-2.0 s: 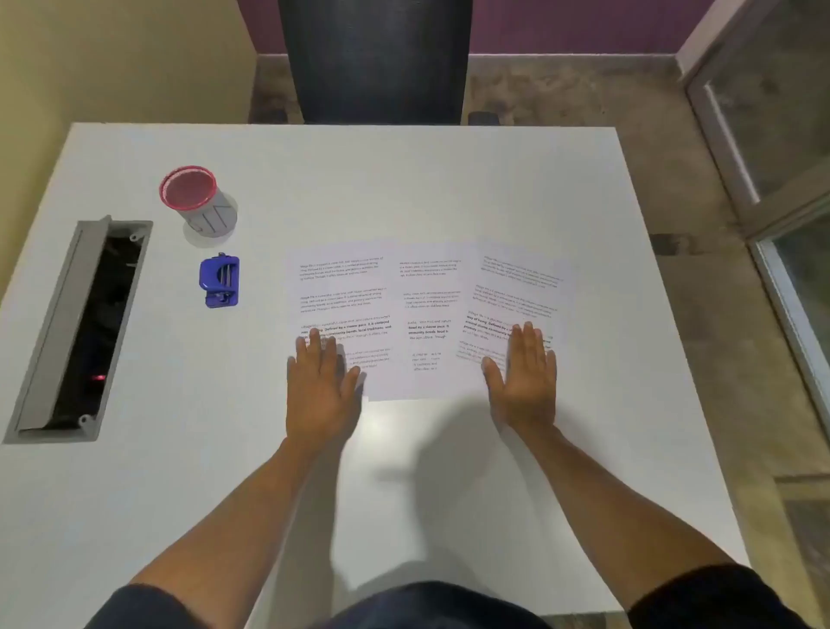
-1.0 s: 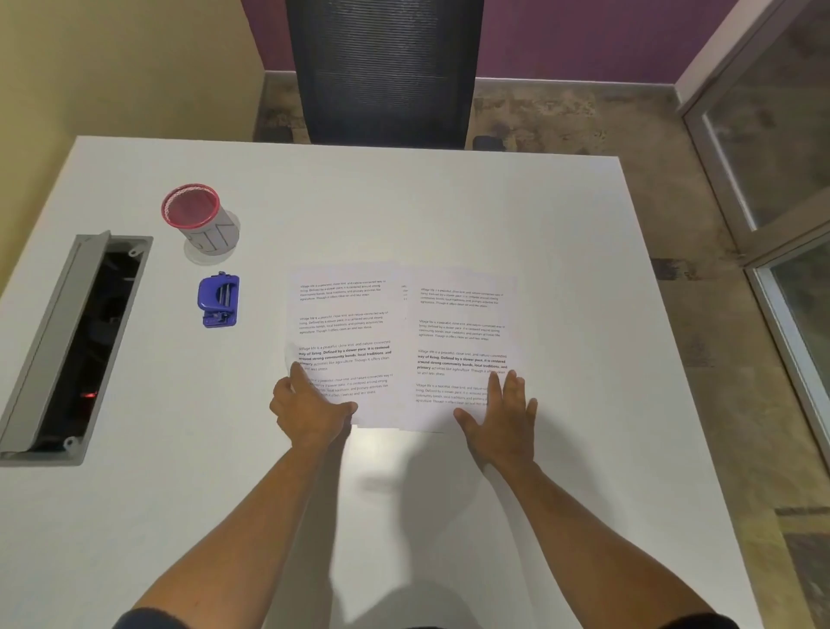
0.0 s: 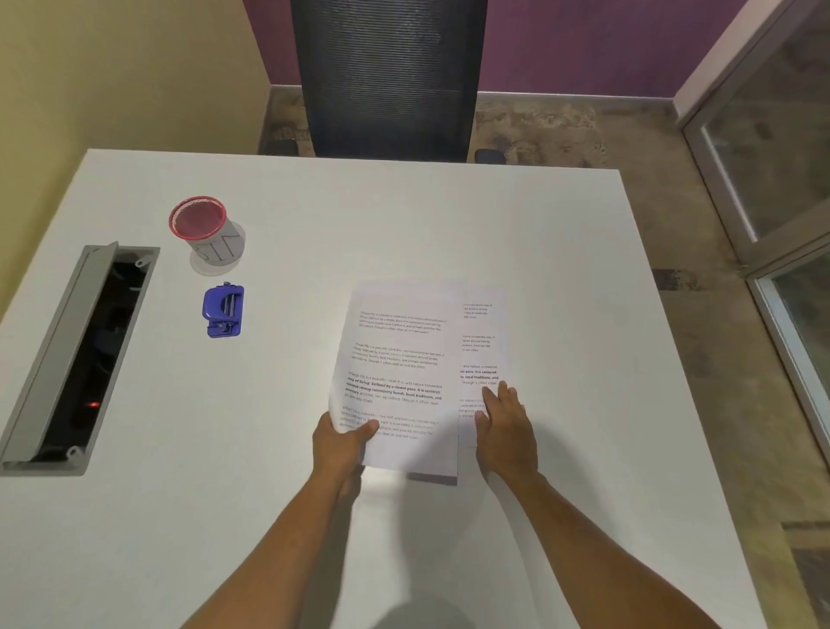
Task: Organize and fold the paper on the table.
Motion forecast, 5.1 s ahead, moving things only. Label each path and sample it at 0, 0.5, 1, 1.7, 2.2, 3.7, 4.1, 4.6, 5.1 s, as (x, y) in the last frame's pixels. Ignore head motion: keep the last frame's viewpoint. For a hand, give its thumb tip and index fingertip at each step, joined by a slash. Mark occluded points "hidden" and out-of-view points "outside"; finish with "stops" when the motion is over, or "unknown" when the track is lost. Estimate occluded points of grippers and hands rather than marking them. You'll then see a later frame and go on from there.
stack of printed paper sheets: (415, 374) (422, 361) (414, 367) (408, 380) (430, 371) (436, 400) (437, 389) (438, 397) (436, 404)
left hand: (377, 428)/(362, 413) (377, 409)/(346, 404) (394, 409)/(354, 392) (376, 419)/(366, 398) (381, 424)/(373, 387) (378, 410)/(359, 382) (381, 390)/(363, 361) (383, 402)/(369, 380) (381, 405)/(372, 383)
right hand: (482, 415)/(488, 392) (473, 420)/(487, 391) (460, 425)/(472, 393) (453, 443)/(460, 408) (491, 405)/(485, 392) (481, 416)/(493, 387) (483, 397)/(493, 368) (482, 418)/(490, 390) (485, 422)/(491, 384)

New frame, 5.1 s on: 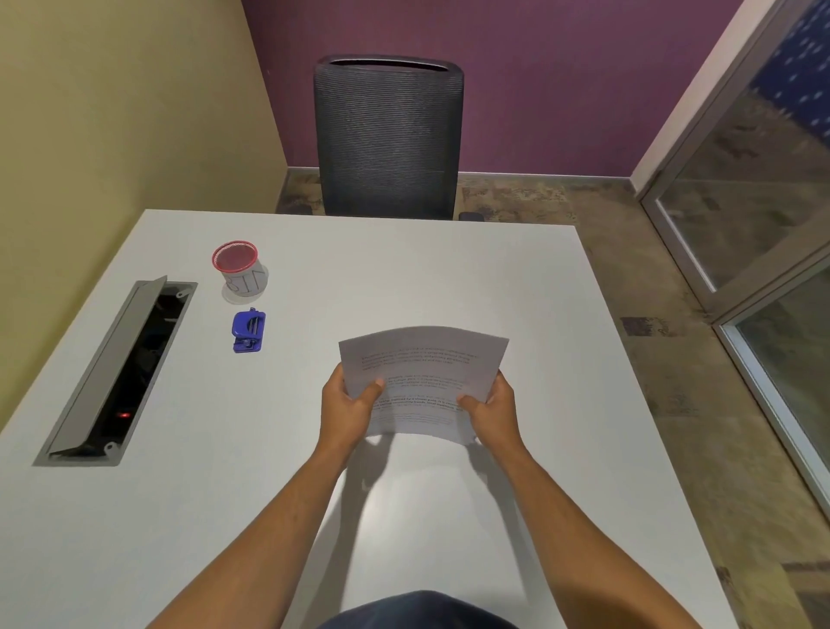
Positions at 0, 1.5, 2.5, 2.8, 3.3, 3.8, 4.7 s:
stack of printed paper sheets: (423, 383) (412, 342) (451, 388) (430, 410) (423, 362) (418, 380) (431, 368)
left hand: (380, 382)/(373, 364) (395, 362)/(387, 340) (367, 397)/(365, 382) (358, 396)/(351, 386) (357, 372)/(343, 352) (353, 373)/(344, 364) (401, 362)/(412, 359)
right hand: (463, 401)/(466, 368) (475, 425)/(478, 401) (507, 433)/(509, 410) (501, 422)/(499, 399) (487, 382)/(496, 364) (490, 390)/(490, 376) (479, 346)/(454, 338)

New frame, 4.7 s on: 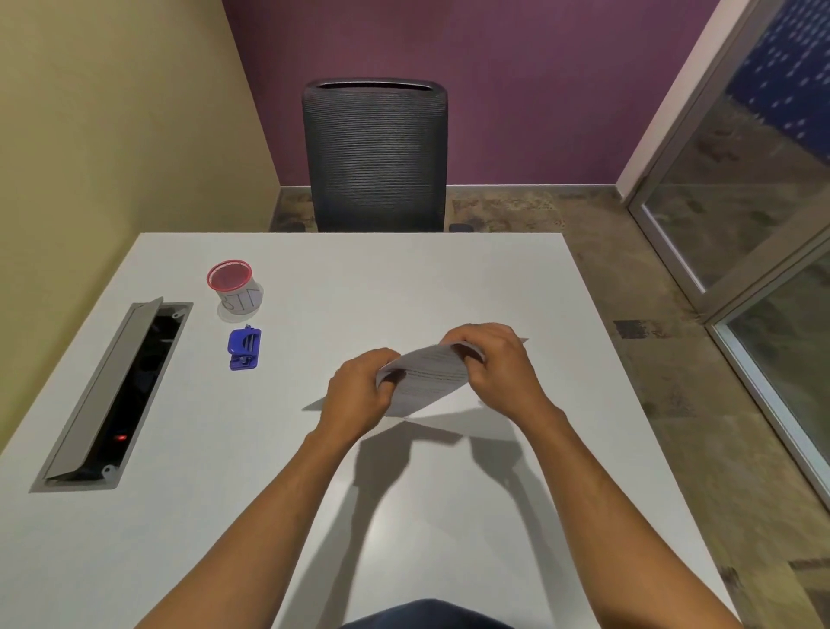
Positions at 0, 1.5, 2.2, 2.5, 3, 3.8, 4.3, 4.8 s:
stack of printed paper sheets: (423, 376) (428, 364) (431, 353) (433, 375) (418, 387) (445, 373) (436, 354) (415, 364)
left hand: (394, 371)/(404, 368) (378, 359)/(373, 344) (373, 382)/(362, 356) (353, 389)/(346, 370) (357, 395)/(346, 380) (371, 378)/(373, 368) (361, 396)/(354, 382) (372, 362)/(364, 341)
right hand: (468, 352)/(444, 345) (474, 391)/(500, 361) (494, 395)/(496, 377) (499, 391)/(501, 378) (482, 397)/(483, 378) (488, 400)/(484, 383) (480, 365)/(484, 351) (456, 356)/(464, 337)

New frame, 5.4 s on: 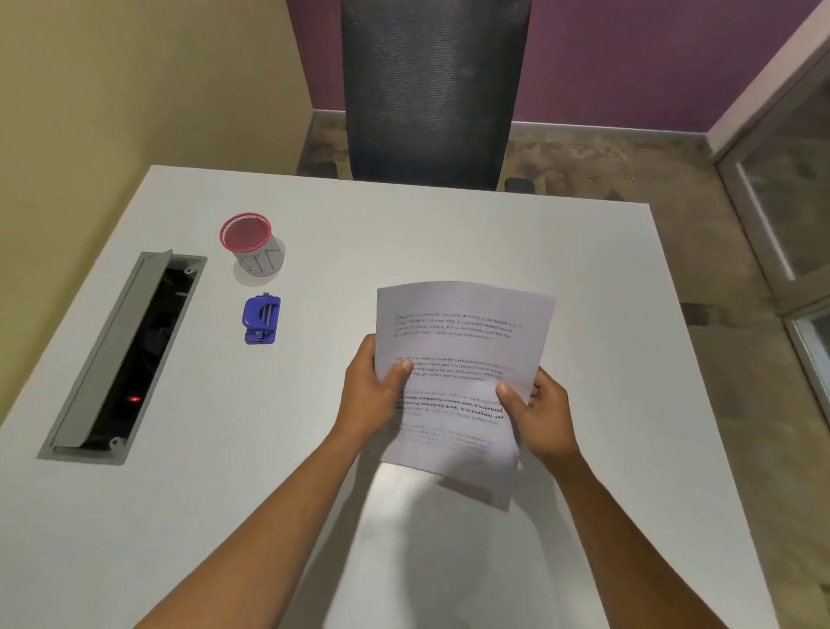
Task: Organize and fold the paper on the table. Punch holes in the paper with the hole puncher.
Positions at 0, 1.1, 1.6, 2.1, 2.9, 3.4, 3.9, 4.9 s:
stack of printed paper sheets: (456, 383) (450, 379) (459, 403) (473, 422) (454, 414) stops
blue hole puncher: (262, 319) (271, 321) (347, 364) (390, 398) stops
left hand: (409, 361)/(400, 340) (258, 315)/(260, 313) (332, 357)/(338, 353) (376, 392)/(387, 391) (383, 394)/(395, 392) (387, 371)/(385, 375) (381, 357)/(382, 378) (378, 360)/(380, 378)
right hand: (500, 387)/(502, 365) (486, 369)/(487, 357) (496, 395)/(496, 381) (510, 413)/(509, 401) (491, 406)/(491, 395) (491, 399)/(488, 391) stops

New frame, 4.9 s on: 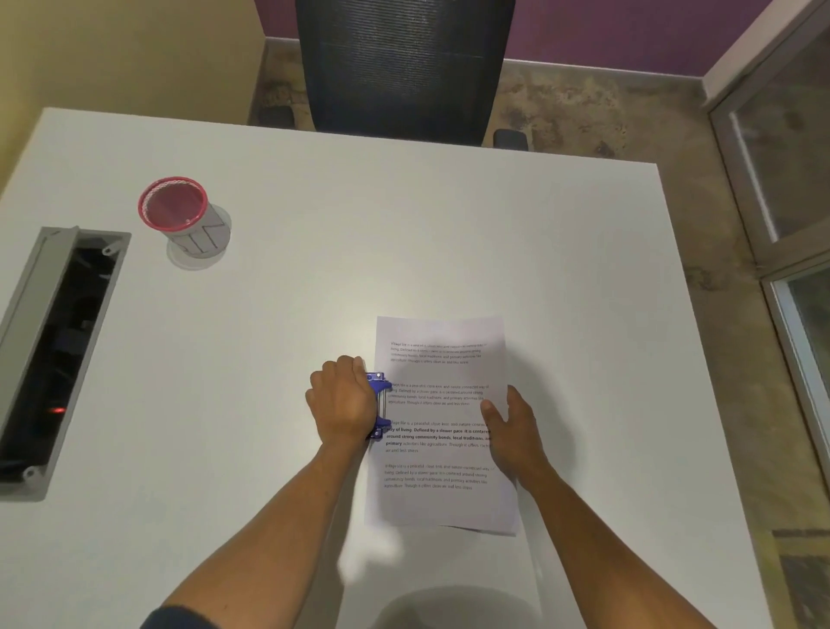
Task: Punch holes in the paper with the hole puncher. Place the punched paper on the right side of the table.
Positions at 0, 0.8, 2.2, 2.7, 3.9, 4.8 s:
stack of printed paper sheets: (442, 419) (462, 433) (522, 425) (597, 334) (613, 226) (615, 223)
blue hole puncher: (371, 405) (354, 405) (303, 401) stops
left hand: (351, 361)/(354, 381) (341, 402)/(340, 384) (482, 419)/(462, 381) (559, 328)/(547, 304) (587, 221)/(575, 195) (558, 286)/(552, 277)
right hand: (485, 399)/(483, 389) (502, 422)/(502, 403) (574, 425)/(573, 403) (640, 346)/(654, 327) (655, 235)/(672, 212) (599, 310)/(606, 295)

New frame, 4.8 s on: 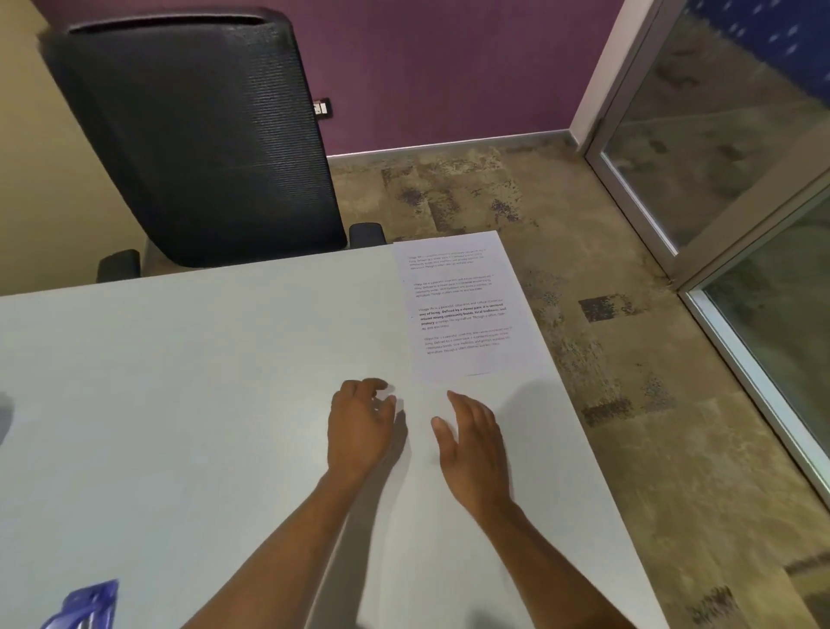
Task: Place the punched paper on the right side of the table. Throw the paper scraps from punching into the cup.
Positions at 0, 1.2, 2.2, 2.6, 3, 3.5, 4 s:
tiny white paper scraps: (155, 603) (155, 603) outside outside outside outside outside
left hand: (389, 397)/(385, 386) outside outside outside (147, 627)/outside (145, 602)/(163, 606) (143, 613)/(165, 599)
right hand: (437, 416)/(449, 391) outside outside outside outside (295, 626)/outside (295, 628)/outside

